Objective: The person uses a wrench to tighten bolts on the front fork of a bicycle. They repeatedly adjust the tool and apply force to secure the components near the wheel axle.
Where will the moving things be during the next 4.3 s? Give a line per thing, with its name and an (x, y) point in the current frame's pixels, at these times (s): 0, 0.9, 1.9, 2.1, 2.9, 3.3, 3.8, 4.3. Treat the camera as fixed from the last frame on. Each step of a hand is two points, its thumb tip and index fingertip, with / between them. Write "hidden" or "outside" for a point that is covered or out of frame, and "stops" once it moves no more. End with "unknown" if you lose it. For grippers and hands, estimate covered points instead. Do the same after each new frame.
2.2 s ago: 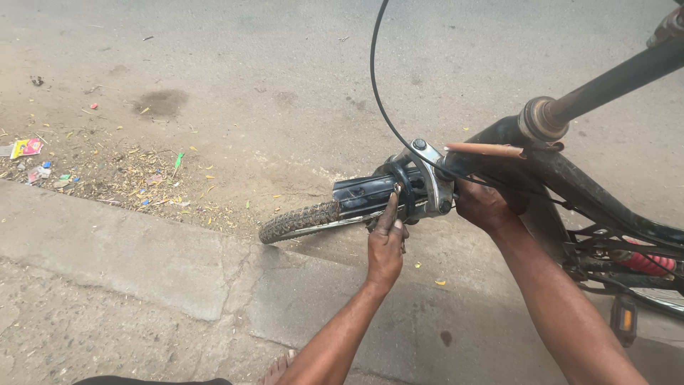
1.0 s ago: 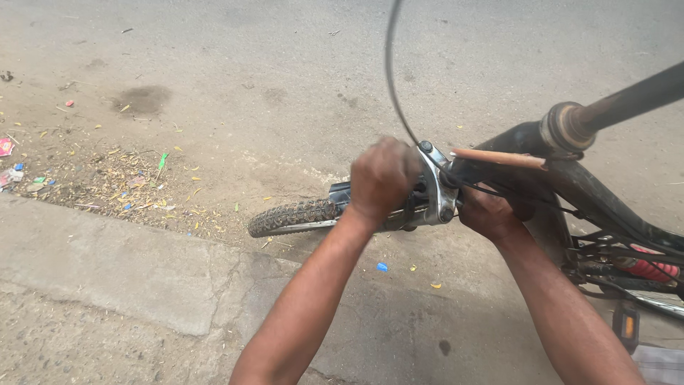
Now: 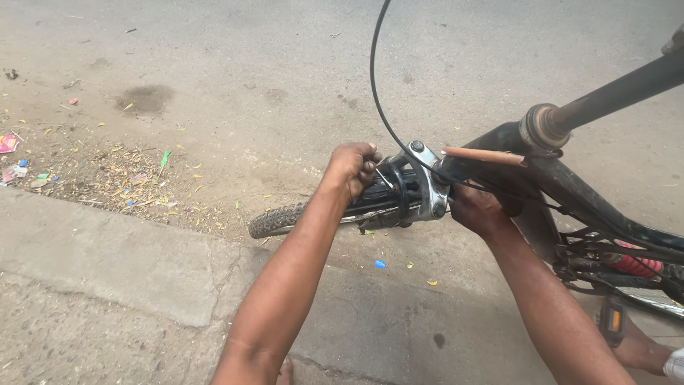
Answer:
small silver wrench: (382, 176) (382, 213) (382, 211) (381, 213) (380, 199) (392, 217) (391, 215) (392, 210)
left hand: (374, 150)/(376, 153) (377, 228)/(375, 226) (373, 215)/(375, 219) (375, 215)/(377, 218) (383, 204)/(389, 202) (388, 221)/(400, 218) (386, 218)/(400, 216) (414, 243)/(407, 227)

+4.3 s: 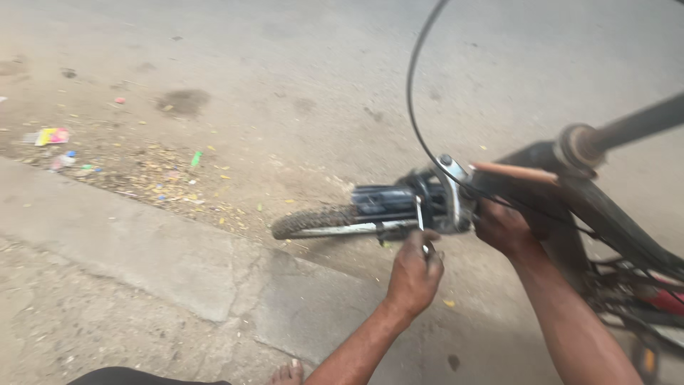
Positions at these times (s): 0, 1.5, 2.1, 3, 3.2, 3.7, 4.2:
small silver wrench: (420, 219) (425, 203) (418, 201) (406, 235) (409, 221) (418, 231) (425, 238)
left hand: (439, 254)/(433, 237) (420, 175)/(408, 179) (410, 165)/(403, 171) (397, 249)/(397, 239) (397, 246)/(397, 225) (427, 251)/(410, 214) (441, 260)/(412, 212)
right hand: (476, 199)/(466, 186) (481, 213)/(482, 199) (490, 215)/(487, 200) (479, 208)/(475, 196) (478, 207)/(470, 193) (477, 211)/(473, 197) (480, 208)/(466, 185)

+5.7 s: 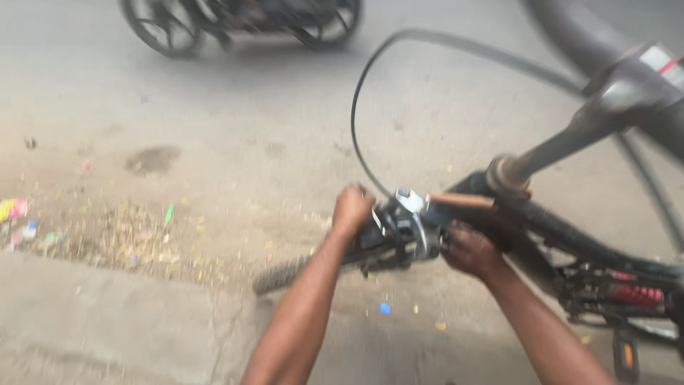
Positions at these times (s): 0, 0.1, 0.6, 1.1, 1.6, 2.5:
small silver wrench: (377, 219) (375, 217) (378, 217) (369, 239) (381, 254) (383, 253)
left hand: (370, 197)/(365, 199) (366, 194)/(361, 195) (376, 193)/(370, 195) (371, 239)/(366, 238) (388, 272)/(382, 248) (392, 271)/(385, 247)

